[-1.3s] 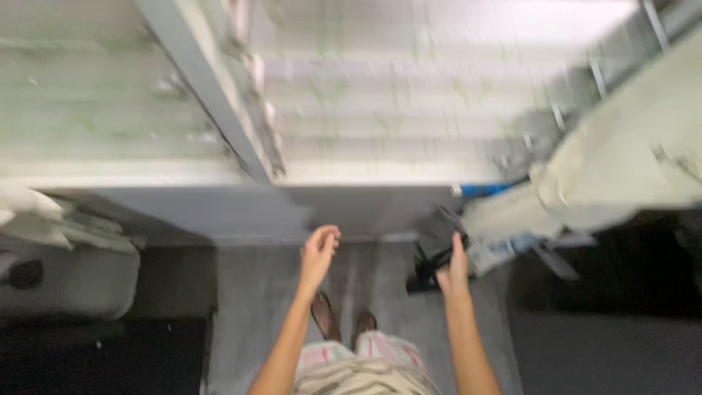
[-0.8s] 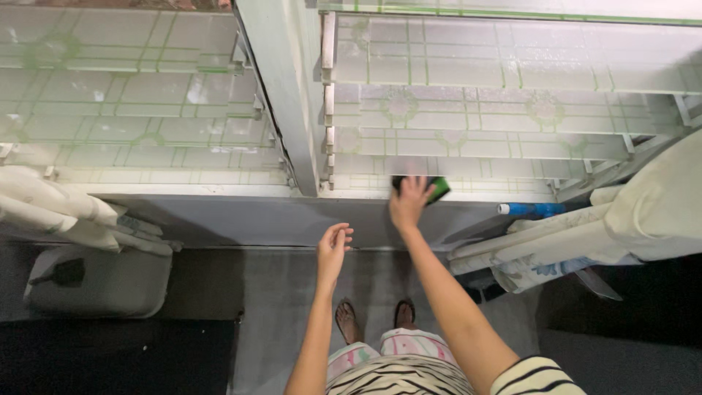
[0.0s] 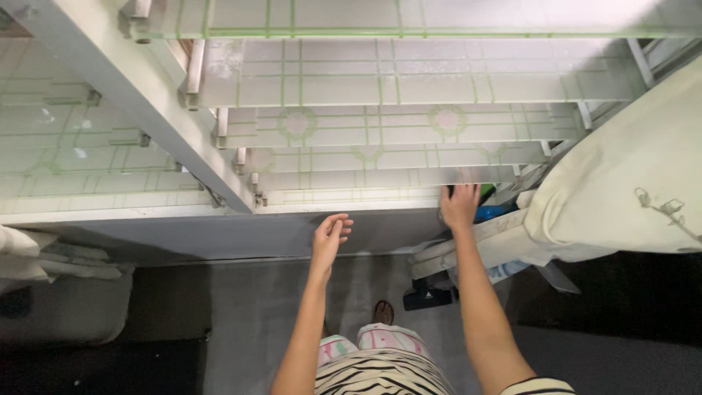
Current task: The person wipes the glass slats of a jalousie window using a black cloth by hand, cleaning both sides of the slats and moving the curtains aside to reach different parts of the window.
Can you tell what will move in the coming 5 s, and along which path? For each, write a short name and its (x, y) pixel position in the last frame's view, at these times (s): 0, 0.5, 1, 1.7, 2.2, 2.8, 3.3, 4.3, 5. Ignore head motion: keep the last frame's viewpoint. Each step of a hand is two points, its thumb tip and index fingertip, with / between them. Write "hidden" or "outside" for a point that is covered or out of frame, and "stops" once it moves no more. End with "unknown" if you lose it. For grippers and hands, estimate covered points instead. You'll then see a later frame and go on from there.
black cloth with green patch: (468, 194) (353, 198) (356, 195) (480, 194) (299, 185) (492, 184) (288, 185) (510, 181) (316, 153)
left hand: (338, 221)/(347, 217) (293, 236)/(301, 230) (292, 226)/(300, 221) (330, 203)/(321, 185) (264, 238)/(252, 222) (327, 210)/(322, 197) (267, 246)/(261, 233) (320, 199)/(320, 187) (263, 217)/(264, 204)
right hand: (442, 186)/(457, 168) (328, 201)/(336, 190) (345, 211)/(345, 193) (466, 206)/(472, 204) (274, 199)/(272, 172) (463, 172)/(479, 157) (261, 201)/(267, 185) (513, 196)/(498, 188) (284, 158)/(293, 147)

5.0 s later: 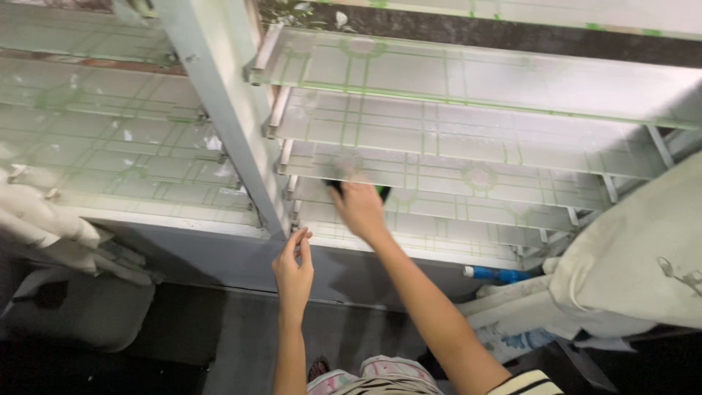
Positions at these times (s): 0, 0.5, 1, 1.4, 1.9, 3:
black cloth with green patch: (359, 191) (558, 226) (378, 202) (386, 199) (557, 227) (527, 263)
left hand: (305, 240)/(307, 229) (378, 226)/(381, 217) (314, 239)/(316, 230) (330, 239)/(333, 230) (353, 234)/(356, 225) (363, 239)/(368, 233)
right hand: (330, 191)/(338, 183) (533, 204)/(543, 204) (344, 202)/(355, 193) (360, 208)/(368, 198) (525, 203)/(538, 195) (557, 275)/(539, 255)

